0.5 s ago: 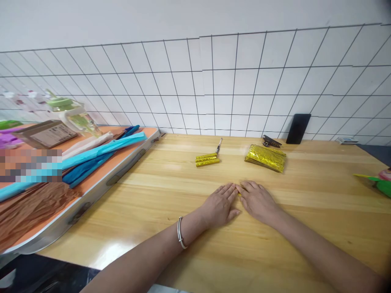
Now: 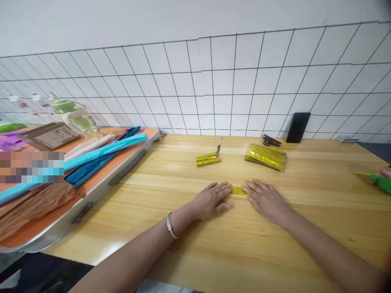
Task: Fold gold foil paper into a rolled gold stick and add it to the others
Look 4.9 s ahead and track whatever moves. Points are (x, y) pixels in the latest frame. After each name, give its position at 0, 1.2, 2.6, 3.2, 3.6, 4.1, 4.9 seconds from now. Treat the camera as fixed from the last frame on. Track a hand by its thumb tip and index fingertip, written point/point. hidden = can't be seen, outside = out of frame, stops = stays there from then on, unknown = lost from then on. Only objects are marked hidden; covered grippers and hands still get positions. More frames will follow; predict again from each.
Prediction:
left hand: (230, 208)/(234, 189) (240, 212)/(245, 192) (227, 208)/(236, 196) (226, 201)/(233, 197) (231, 206)/(235, 193) unknown

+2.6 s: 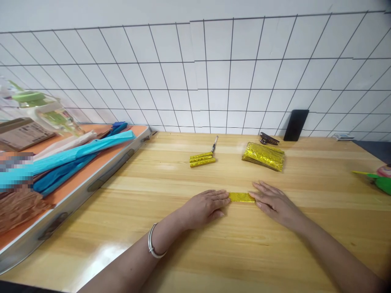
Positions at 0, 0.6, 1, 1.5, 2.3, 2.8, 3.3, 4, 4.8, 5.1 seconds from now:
left hand: (224, 215)/(233, 201) (222, 208)/(230, 202) (228, 212)/(232, 197) unknown
right hand: (260, 205)/(251, 194) (260, 205)/(252, 194) (260, 206)/(252, 194) (256, 207)/(250, 193) (244, 219)/(238, 197) (247, 218)/(240, 199) unknown

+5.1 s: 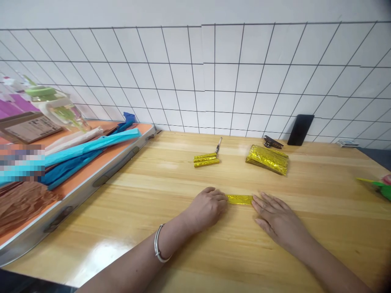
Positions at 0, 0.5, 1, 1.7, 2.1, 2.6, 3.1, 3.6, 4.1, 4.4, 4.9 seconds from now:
left hand: (229, 207)/(226, 209) (243, 223)/(242, 200) (240, 226)/(241, 200) (232, 215)/(239, 202) (230, 206)/(236, 202) (228, 204)/(234, 199) (226, 198)/(230, 194) (225, 197)/(230, 194) (226, 197)/(230, 187) (228, 200)/(232, 197) (227, 200)/(232, 199)
right hand: (259, 219)/(252, 202) (254, 215)/(252, 203) (248, 221)/(242, 198) (257, 212)/(249, 198) (260, 210)/(252, 199) (262, 208)/(255, 195) (266, 204)/(259, 196) (262, 205)/(255, 196) stops

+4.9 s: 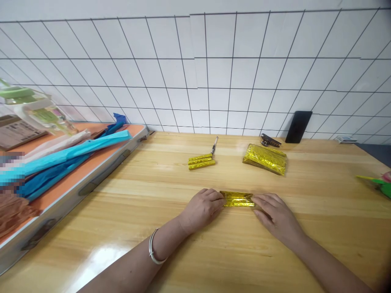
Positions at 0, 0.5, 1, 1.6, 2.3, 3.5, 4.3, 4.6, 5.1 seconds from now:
right hand: (258, 210)/(251, 200) (257, 211)/(249, 204) (256, 212)/(250, 205) (258, 210)/(256, 197) (259, 210)/(253, 203) (259, 216)/(255, 215) (260, 213)/(259, 218) (259, 213)/(261, 218) (260, 212)/(262, 217)

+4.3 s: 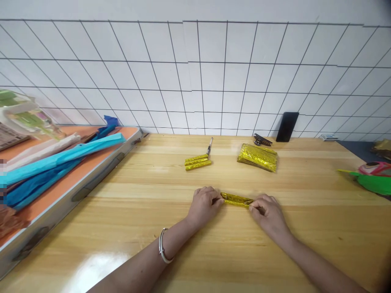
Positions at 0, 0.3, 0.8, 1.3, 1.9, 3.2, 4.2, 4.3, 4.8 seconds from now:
left hand: (221, 199)/(220, 203) (221, 199)/(219, 202) (221, 199)/(218, 202) (219, 199)/(218, 202) (222, 202)/(219, 201) (221, 201)/(217, 203) (229, 208)/(235, 206) (230, 210)/(236, 208) (236, 225)/(239, 207)

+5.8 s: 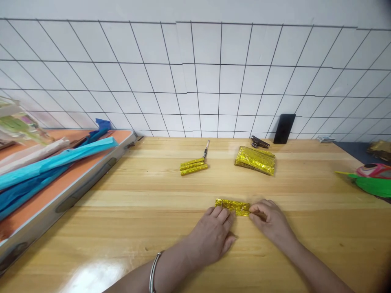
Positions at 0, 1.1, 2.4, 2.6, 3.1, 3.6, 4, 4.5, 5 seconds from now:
left hand: (237, 238)/(238, 215) (229, 248)/(232, 219) (226, 247)/(228, 222) (226, 246)/(228, 221) (233, 249)/(231, 217) (232, 247)/(231, 217) (229, 246)/(227, 218) (227, 246)/(228, 220) (230, 244)/(231, 218)
right hand: (253, 213)/(252, 214) (249, 236)/(235, 218) (261, 236)/(242, 221) (264, 237)/(245, 221) (253, 230)/(240, 216) (250, 227)/(237, 215) (258, 228)/(242, 215) (264, 232)/(249, 220) (263, 231)/(246, 219)

